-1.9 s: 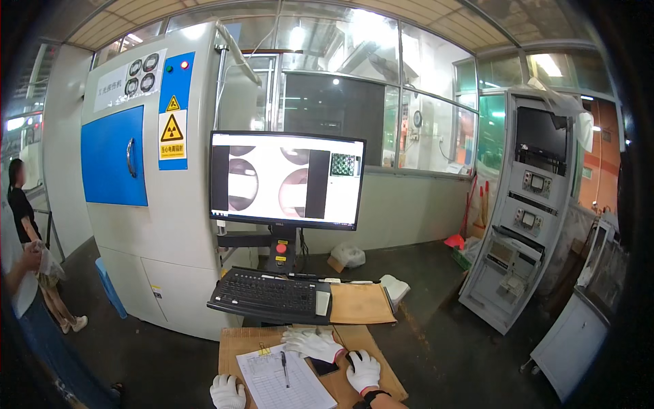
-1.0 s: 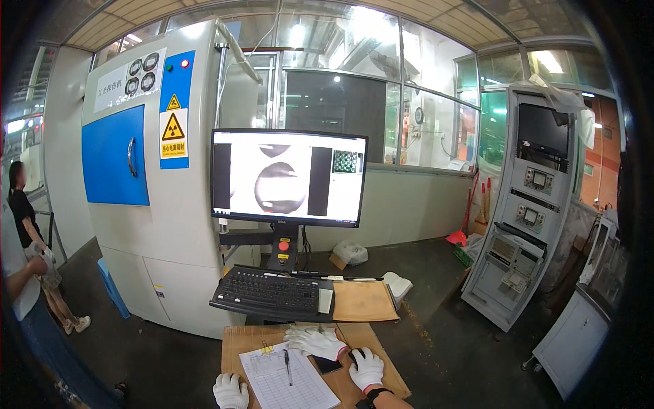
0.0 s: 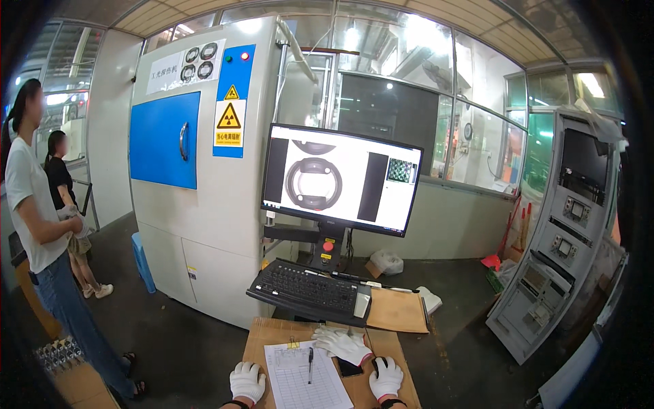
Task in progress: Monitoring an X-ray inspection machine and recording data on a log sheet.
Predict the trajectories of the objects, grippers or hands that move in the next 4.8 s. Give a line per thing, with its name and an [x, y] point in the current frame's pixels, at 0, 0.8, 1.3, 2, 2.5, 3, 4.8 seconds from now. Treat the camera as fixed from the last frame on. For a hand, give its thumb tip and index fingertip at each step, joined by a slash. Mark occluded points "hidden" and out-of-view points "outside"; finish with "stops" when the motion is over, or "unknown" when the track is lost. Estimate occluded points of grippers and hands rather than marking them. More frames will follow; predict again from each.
black computer mouse: [379, 367] [379, 367] [372, 364] [356, 359] [359, 359] [376, 364] [374, 358]
left hand: [264, 377]/[258, 369] [265, 378]/[259, 369] [256, 378]/[252, 372] [243, 384]/[237, 377] [244, 383]/[239, 377] [259, 379]/[254, 373] [258, 379]/[253, 372]
right hand: [373, 374]/[377, 362] [374, 373]/[378, 361] [367, 370]/[371, 357] [351, 365]/[355, 353] [352, 365]/[356, 352] [369, 371]/[373, 358] [368, 365]/[371, 353]

